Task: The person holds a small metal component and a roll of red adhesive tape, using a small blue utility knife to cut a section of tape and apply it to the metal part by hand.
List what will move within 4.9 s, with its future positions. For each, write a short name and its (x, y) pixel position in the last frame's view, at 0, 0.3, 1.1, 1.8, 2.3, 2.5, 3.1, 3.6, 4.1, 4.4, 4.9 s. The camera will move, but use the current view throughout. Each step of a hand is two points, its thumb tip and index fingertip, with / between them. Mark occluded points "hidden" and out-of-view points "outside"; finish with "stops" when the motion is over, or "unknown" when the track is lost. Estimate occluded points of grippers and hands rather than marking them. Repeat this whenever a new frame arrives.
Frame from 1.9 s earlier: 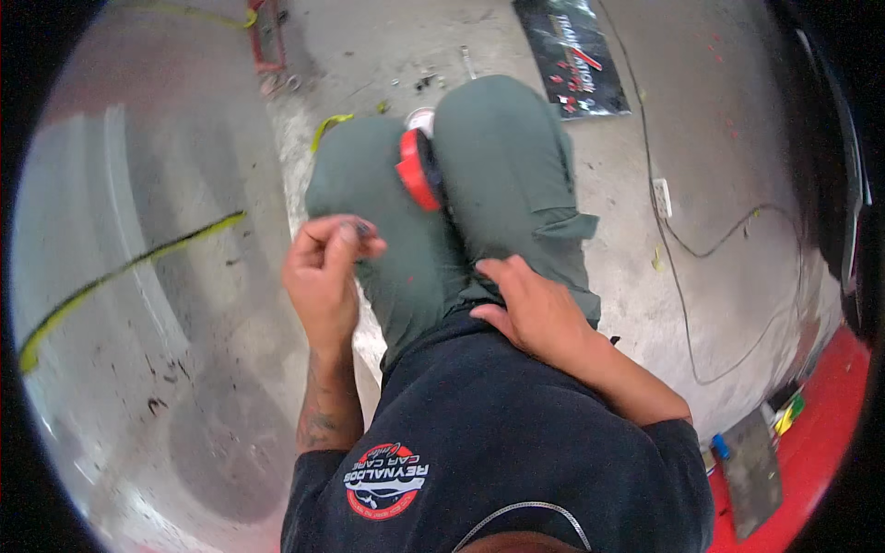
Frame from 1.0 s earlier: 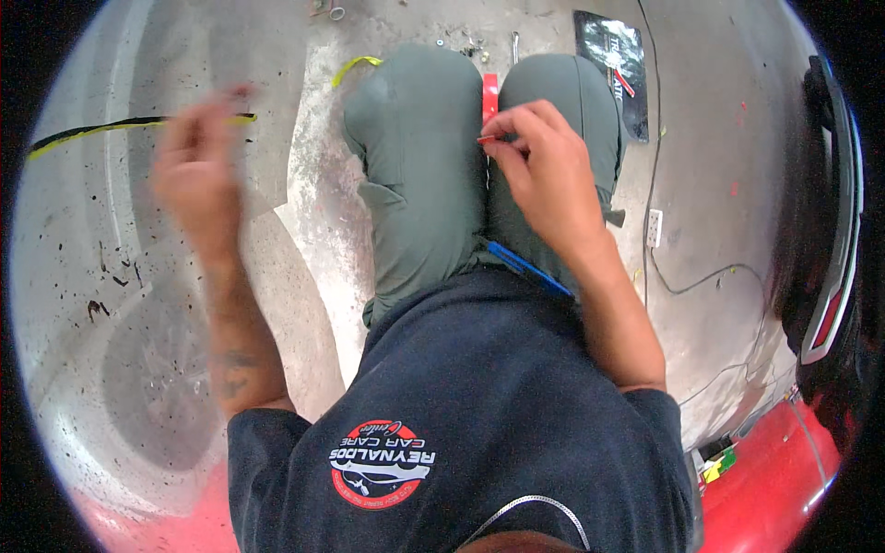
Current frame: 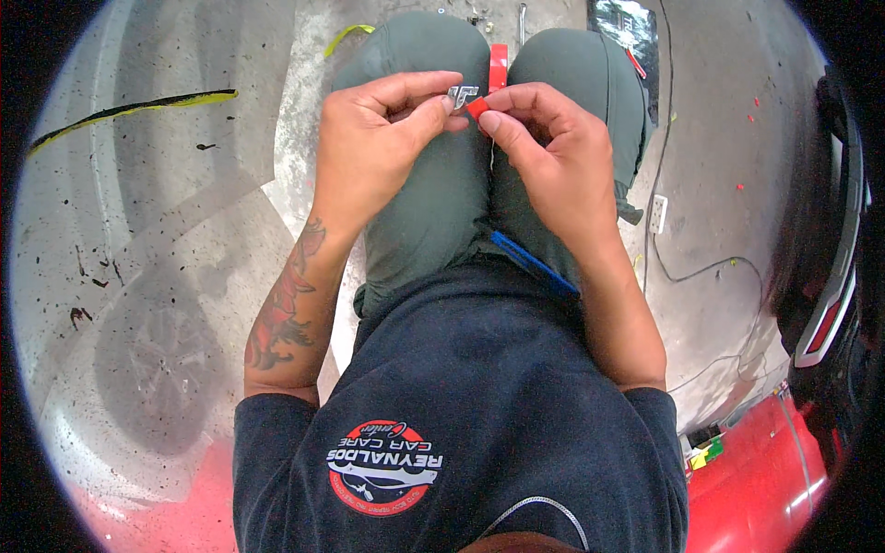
small chrome metal emblem piece: (462, 95) (462, 102) (466, 102) (466, 103) (464, 102) (465, 108) (464, 110) (467, 101) (461, 127) (468, 140) (468, 139)
roll of red adhesive tape: (498, 66) (495, 66) (496, 65) (495, 64) (493, 64) (492, 64) (493, 63) (496, 62) (502, 86) stops
blue utility knife: (531, 261) (531, 261) (531, 261) (531, 261) (531, 261) (531, 261) (531, 261) (531, 261) (531, 261) (504, 243) (532, 178)
left hand: (444, 99)/(452, 82) (452, 109)/(454, 87) (456, 110)/(457, 93) (456, 113)/(459, 91) (454, 111)/(458, 94) (450, 108)/(459, 94) (452, 103)/(457, 94) (457, 104)/(455, 101) (459, 107)/(461, 108) (462, 128)/(464, 117) (450, 140)/(458, 132)
right hand: (486, 115)/(487, 105) (488, 109)/(488, 107) (483, 104)/(485, 106) (482, 103)/(484, 105) (481, 100)/(483, 102) (481, 101)/(483, 103) (480, 104)/(480, 105) (480, 105)/(480, 101) (507, 113)/(514, 80) (514, 266)/(522, 248) (520, 200)/(533, 163)

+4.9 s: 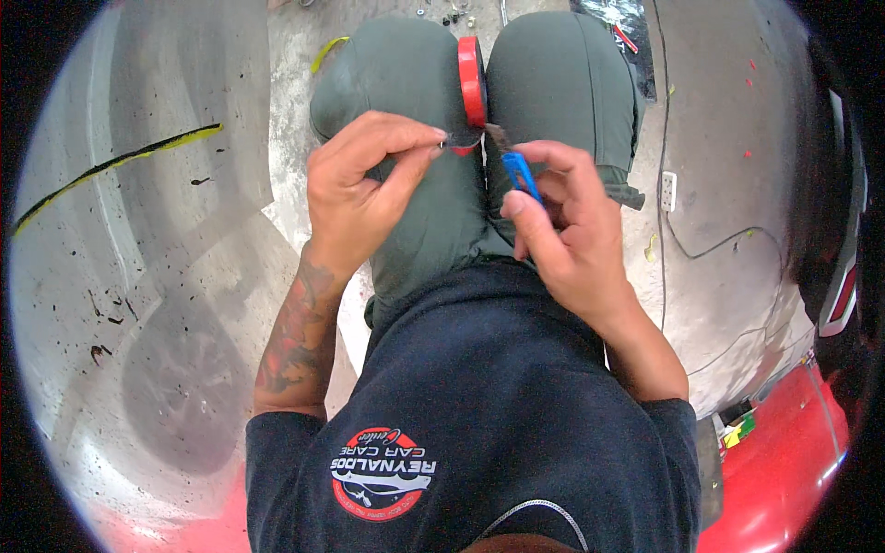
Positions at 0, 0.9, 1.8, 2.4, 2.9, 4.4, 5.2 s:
small chrome metal emblem piece: (448, 141) (493, 93) (519, 137) (535, 168) (557, 162) hidden (544, 155)
blue utility knife: (519, 173) (559, 93) (568, 129) (591, 163) (611, 167) (599, 198) (605, 163)
left hand: (430, 144)/(436, 136) (483, 100)/(487, 85) (487, 142)/(499, 125) (514, 199)/(510, 177) (543, 212)/(548, 166) (488, 170)/(504, 141) (492, 161)/(489, 133)
right hand: (510, 197)/(519, 157) (513, 103)/(510, 100) (532, 134)/(534, 116) (543, 178)/(545, 155) (575, 162)/(578, 147) (553, 191)/(561, 163) (554, 155)/(559, 144)

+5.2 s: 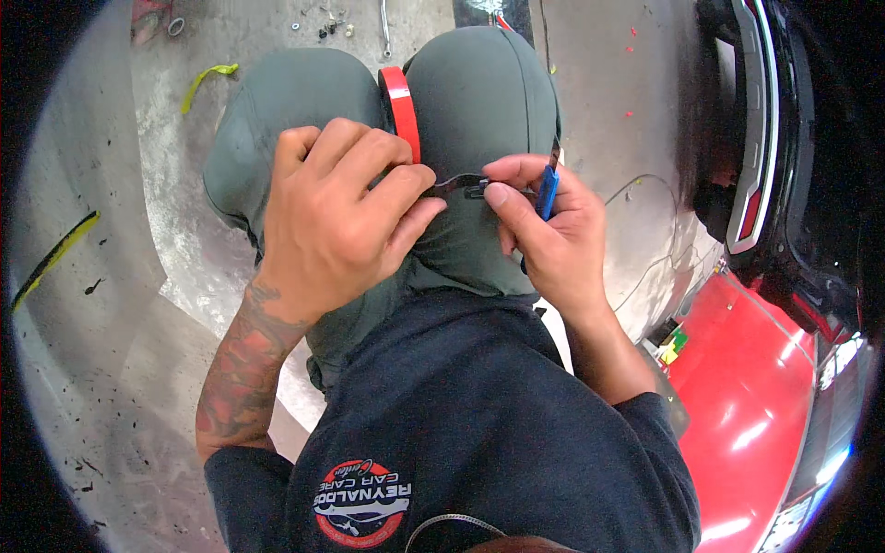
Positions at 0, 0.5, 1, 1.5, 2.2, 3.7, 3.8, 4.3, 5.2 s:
small chrome metal emblem piece: (474, 187) (491, 188) (466, 185) (470, 149) hidden (446, 134) stops
blue utility knife: (546, 192) (556, 201) (540, 185) (548, 152) (504, 184) (472, 167) (473, 167) (455, 156) (456, 158)
left hand: (424, 205)/(423, 178) (446, 208)/(470, 180) (436, 191)/(452, 173) (437, 154)/(441, 134) (461, 139)/(452, 142) (425, 138)/(423, 138) stops
right hand: (488, 186)/(487, 171) (497, 188)/(503, 168) (479, 184)/(474, 169) (482, 156)/(482, 127) (508, 204)/(492, 158) (483, 205)/(474, 158) (482, 204)/(474, 157) (483, 208)/(470, 168) (486, 208)/(473, 171)

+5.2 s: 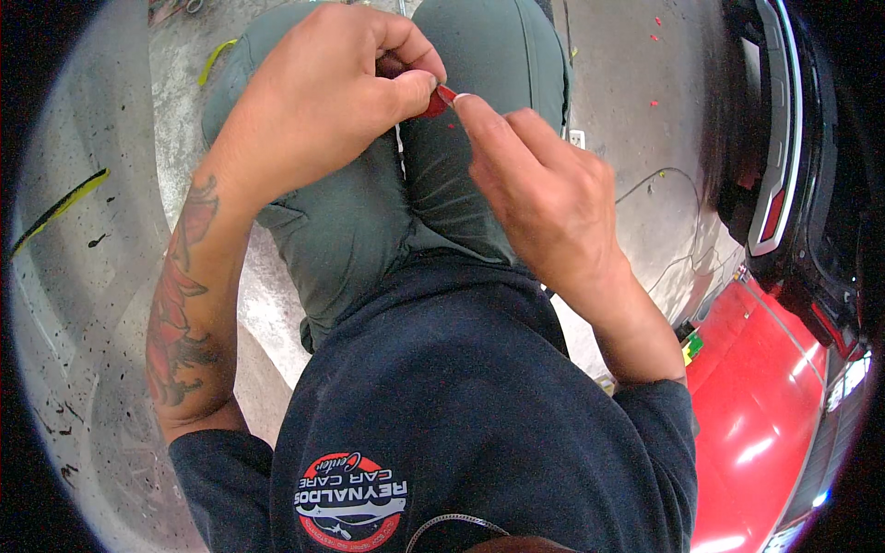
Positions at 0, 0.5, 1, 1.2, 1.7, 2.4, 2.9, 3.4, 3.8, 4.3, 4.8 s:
blue utility knife: (448, 100) (455, 104) (476, 114) (460, 106) (457, 103) (452, 95) (449, 92) (446, 89) (447, 89) (460, 104) (454, 94)
left hand: (420, 79)/(413, 84) (427, 81)/(419, 82) (430, 81)/(428, 85) (430, 82)/(425, 86) (422, 100)/(432, 87) (419, 83)/(422, 76) (417, 80)/(424, 73) (421, 82)/(425, 75) (421, 80)/(423, 76) (422, 75)/(423, 69) (427, 75)/(427, 69)
right hand: (482, 155)/(466, 112) (490, 161)/(488, 139) (503, 172)/(489, 122) (487, 161)/(477, 115) (491, 160)/(474, 112) (476, 147)/(470, 111) (490, 154)/(483, 109) (476, 145)/(461, 96) (476, 144)/(461, 92) (482, 148)/(475, 110) unknown

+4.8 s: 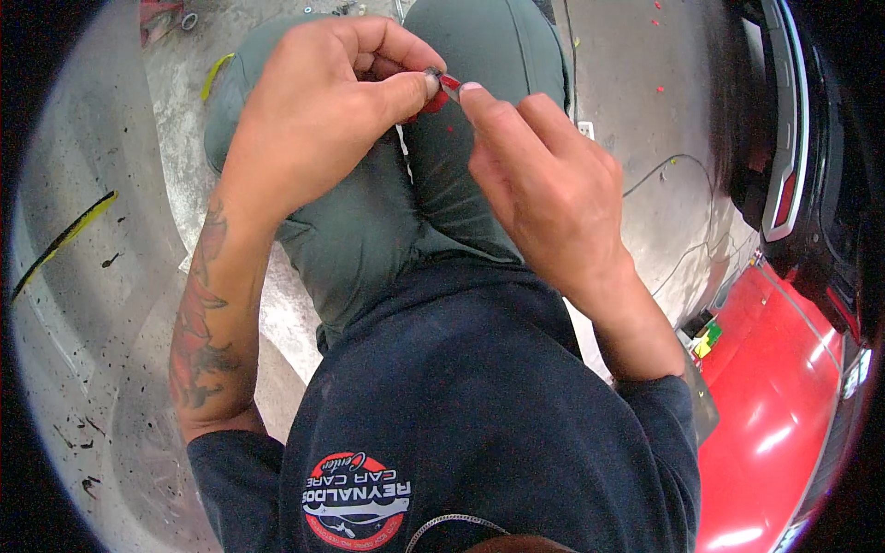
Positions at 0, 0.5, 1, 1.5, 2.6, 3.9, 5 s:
small chrome metal emblem piece: (433, 75) (433, 75) (406, 60) (390, 77) (375, 106) (365, 95) (373, 111)
blue utility knife: (456, 98) (448, 88) (526, 122) (448, 97) (445, 99) (455, 97) (400, 125)
left hand: (427, 81)/(427, 74) (424, 83)/(425, 74) (403, 66)/(407, 54) (363, 81)/(377, 58) (374, 86)/(375, 84) (349, 107)/(353, 85) (361, 128)/(359, 103)

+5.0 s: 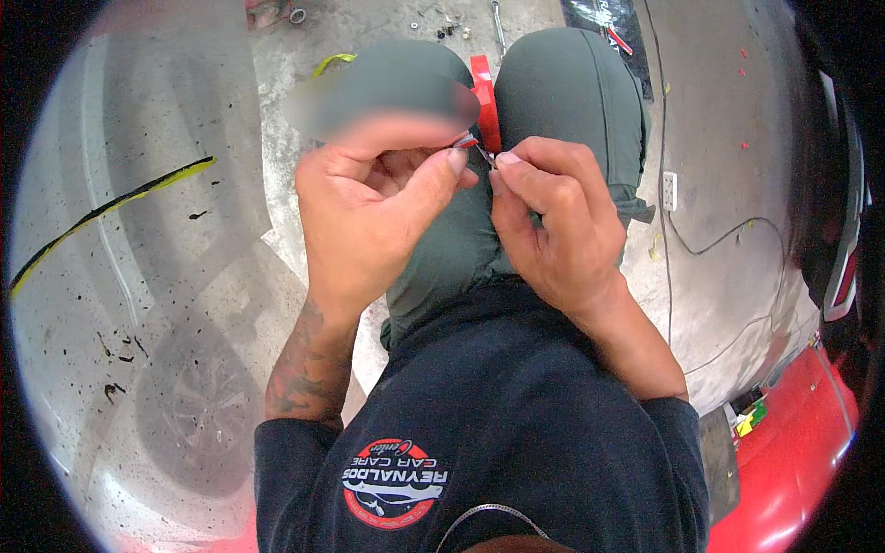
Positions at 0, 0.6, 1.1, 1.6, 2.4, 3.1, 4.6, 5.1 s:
small chrome metal emblem piece: (465, 142) (470, 150) (464, 149) (457, 143) (407, 135) (356, 145) (412, 108) (438, 115)
roll of red adhesive tape: (484, 105) (484, 105) (484, 105) (484, 105) (484, 105) (484, 105) (486, 83) (480, 82)
blue utility knife: (487, 158) (482, 160) (474, 162) (468, 157) (421, 152) hidden (532, 115) (540, 136)
left hand: (453, 155)/(453, 133) (455, 161)/(456, 141) (455, 161)/(452, 139) (446, 152)/(439, 136) (400, 151)/(387, 124) (363, 147)/(349, 123) (402, 120)/(402, 90) (418, 123)/(421, 99)
right hand: (497, 177)/(503, 164) (491, 182)/(491, 162) (485, 184)/(484, 160) (489, 184)/(477, 165) (460, 176)/(443, 167) (460, 167)/(456, 138) (478, 125)/(496, 94) (488, 130)/(481, 110)

